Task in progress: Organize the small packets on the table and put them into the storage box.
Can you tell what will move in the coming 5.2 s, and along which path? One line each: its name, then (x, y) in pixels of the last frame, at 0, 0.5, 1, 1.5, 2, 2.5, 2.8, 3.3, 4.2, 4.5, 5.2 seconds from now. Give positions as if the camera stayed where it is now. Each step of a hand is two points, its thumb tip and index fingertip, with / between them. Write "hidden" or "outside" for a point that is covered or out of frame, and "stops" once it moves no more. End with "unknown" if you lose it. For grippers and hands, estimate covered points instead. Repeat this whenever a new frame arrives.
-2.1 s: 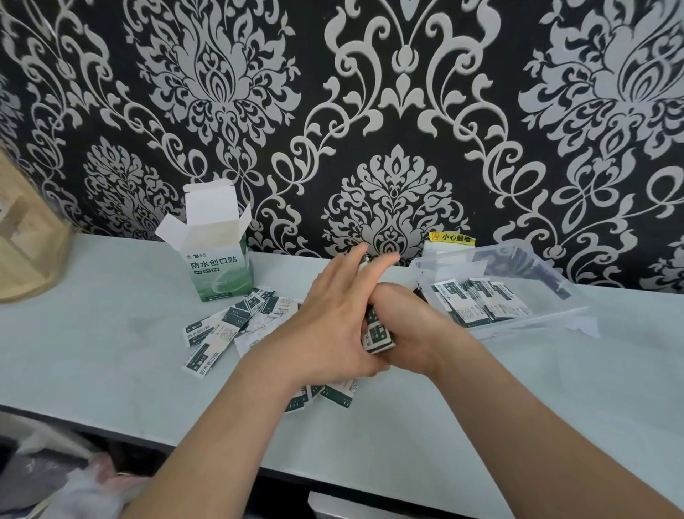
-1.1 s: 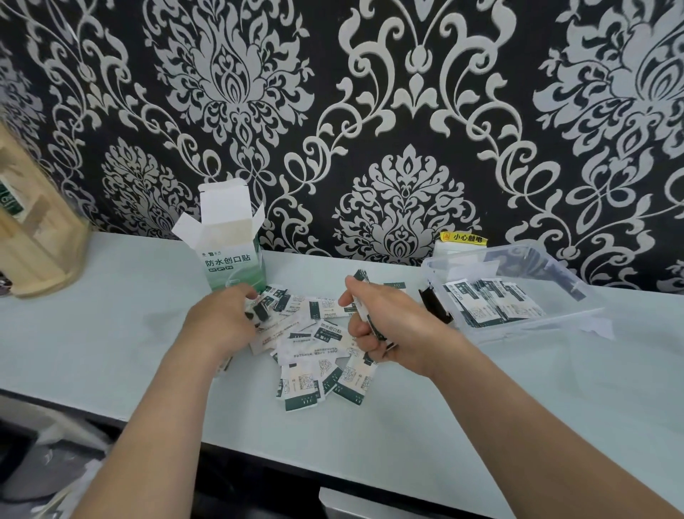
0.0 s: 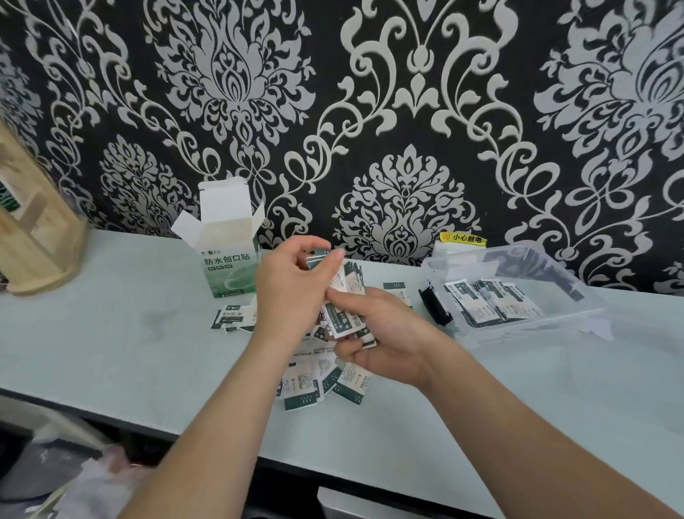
stack of green-and-white bandage packets: (343, 302) (386, 282) (405, 270) (413, 271) (408, 248) (456, 248) (478, 256) (531, 242) (497, 294) (496, 291) (502, 294)
left hand: (343, 247)/(335, 242) (396, 280)/(393, 221) (429, 313)/(424, 246) (410, 248)/(412, 251) (419, 232)/(422, 223) (481, 298)/(455, 193) (509, 311)/(505, 221) (531, 276)/(523, 195) (463, 293)/(484, 308) (464, 291)/(486, 307) (466, 296)/(494, 303)
right hand: (317, 295)/(317, 298) (361, 292)/(349, 283) (397, 291)/(404, 293) (414, 285)/(396, 272) (401, 276)/(430, 280) (442, 257)/(423, 263) (461, 260)/(442, 268) (518, 251)/(535, 260) (506, 306)/(513, 286) (495, 312)/(507, 291) (513, 303)/(521, 280)

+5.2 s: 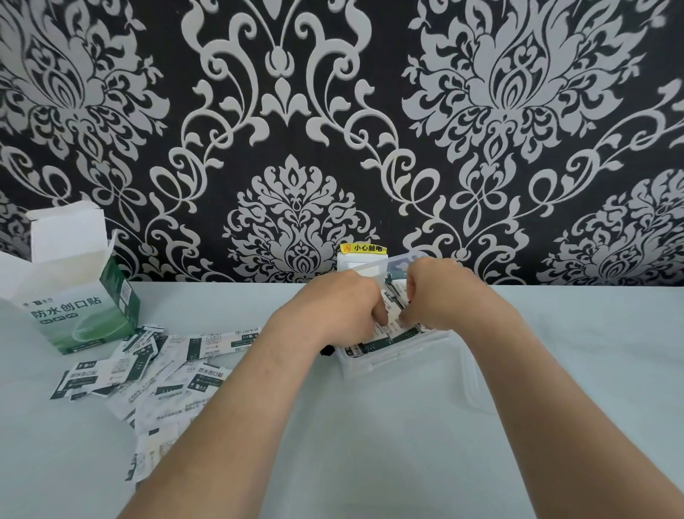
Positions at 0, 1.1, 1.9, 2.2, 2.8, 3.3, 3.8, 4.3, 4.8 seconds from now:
stack of green-and-white bandage packets: (393, 308) (390, 315) (398, 316) (397, 318) (399, 321) hidden hidden hidden hidden
clear plastic storage box: (389, 312) (389, 312) (389, 312) (389, 312) (389, 312) (412, 313) (405, 314) (395, 313) (391, 315)
left hand: (360, 314)/(391, 317) (358, 314)/(392, 319) (361, 310)/(393, 317) (363, 313)/(393, 318) (392, 288)/(416, 296) (438, 333)/(436, 310) (439, 341)/(426, 310) (437, 317)/(433, 312) (417, 283)/(431, 289)
right hand: (406, 315)/(411, 290) (402, 299)/(400, 297) (417, 292)/(401, 296) (416, 296)/(399, 302) (434, 266)/(411, 269) (452, 271)/(438, 260) (447, 273)/(438, 259) (450, 274)/(440, 266) (455, 264)/(445, 254)

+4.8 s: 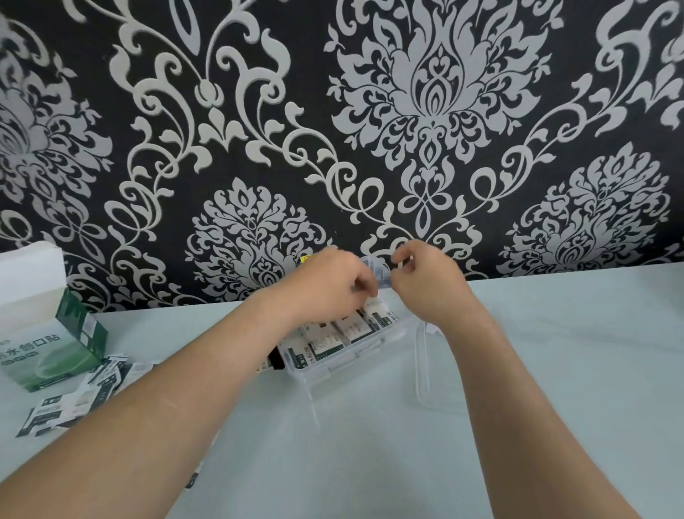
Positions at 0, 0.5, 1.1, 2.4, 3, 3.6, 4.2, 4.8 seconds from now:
stack of green-and-white bandage packets: hidden hidden (150, 391) (179, 351) (188, 367) (192, 374) (291, 282) (270, 281)
clear plastic storage box: (342, 323) (355, 314) stops
left hand: (364, 290)/(380, 295) (200, 418)/(221, 366) (137, 386)/(136, 364) (173, 344)/(164, 305) (164, 313)/(179, 299) (169, 299)/(195, 320) (281, 359)/(260, 312) (210, 324)/(224, 312)
right hand: (400, 269)/(391, 259) (230, 330)/(214, 323) (170, 411)/(179, 370) (185, 342)/(177, 352) (167, 323)/(146, 369) (153, 366)/(150, 382) (263, 274)/(252, 278) (241, 277)/(244, 292)

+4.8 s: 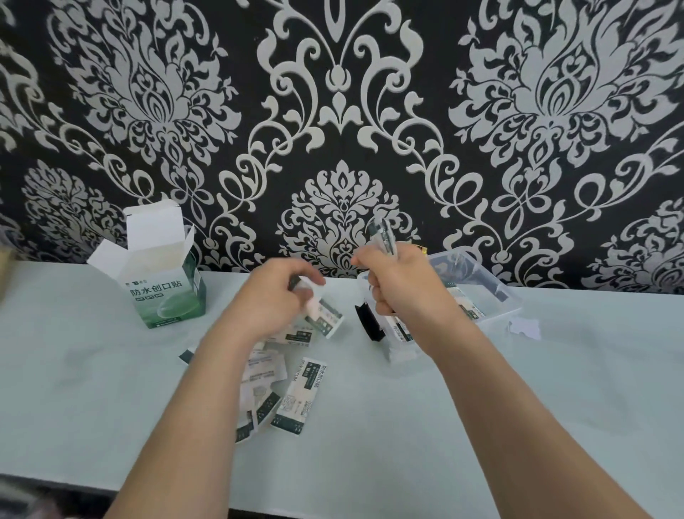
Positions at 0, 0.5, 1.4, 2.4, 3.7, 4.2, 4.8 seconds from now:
stack of green-and-white bandage packets: (384, 257) (298, 312) (284, 325) (330, 294) (382, 277) (434, 270) (459, 268)
left hand: (313, 290)/(328, 281) (263, 291)/(265, 274) (263, 325)/(286, 319) (360, 330)/(338, 259) (412, 323)/(399, 214) (471, 319)/(461, 236) (446, 259)/(453, 244)
right hand: (356, 250)/(359, 263) (297, 323)/(279, 325) (262, 295)/(250, 330) (327, 306)/(312, 298) (366, 289)/(391, 283) (423, 277)/(429, 272) (459, 289)/(465, 276)

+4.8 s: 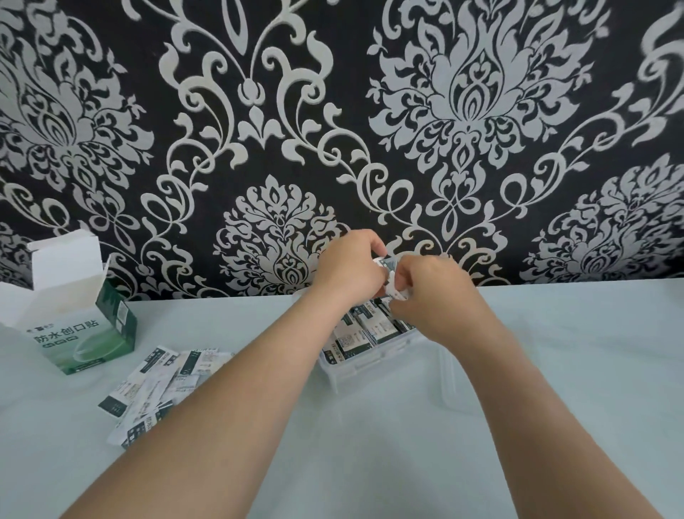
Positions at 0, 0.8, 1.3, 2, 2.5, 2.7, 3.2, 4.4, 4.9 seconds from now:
stack of green-and-white bandage packets: (392, 278) (378, 311) (381, 307) (387, 307) stops
stack of green-and-white bandage packets: hidden hidden hidden hidden (173, 439) (176, 431) (169, 437) (173, 443) (227, 380)
left hand: (381, 270)/(386, 254) (363, 313)/(364, 321) (357, 311)/(376, 316) (255, 326)/(273, 316) (158, 491)/(186, 376) (176, 469)/(187, 398) (164, 468)/(168, 404) (172, 462)/(165, 425) (206, 369)/(226, 362)
right hand: (394, 300)/(398, 286) (384, 298)/(383, 286) (398, 310)/(390, 293) (292, 278)/(291, 297) (186, 441)/(197, 377) (181, 433)/(189, 395) (155, 478)/(203, 421) (234, 374)/(232, 369) (206, 350)/(187, 388)

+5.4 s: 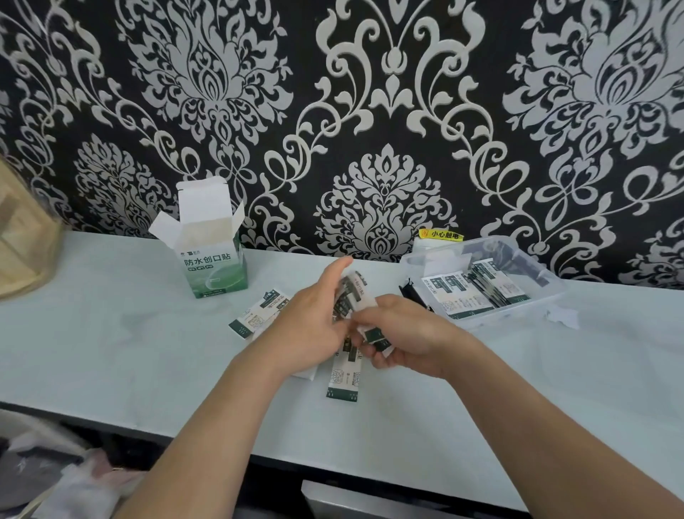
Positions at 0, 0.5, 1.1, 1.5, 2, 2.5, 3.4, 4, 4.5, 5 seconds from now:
stack of green-and-white bandage packets: (362, 311) (369, 312) (371, 312) (372, 302) (396, 294) (393, 294) (423, 287) (434, 263) (477, 250) (468, 282)
left hand: (355, 316)/(352, 251) (352, 385)/(365, 328) (339, 283)/(346, 260) (356, 263)/(365, 255) (375, 253)/(392, 253) (358, 214)/(367, 265) (455, 329)/(454, 235) (428, 269)/(447, 231) (453, 235)/(459, 228) (435, 283)/(459, 291)
right hand: (353, 319)/(353, 325) (368, 322)/(363, 323) (360, 295)/(344, 303) (362, 268)/(332, 287) (389, 267)/(376, 275) (382, 287)/(379, 285) (414, 267)/(397, 278) (439, 276)/(449, 274) (485, 272)/(503, 271) (469, 288)/(483, 276)

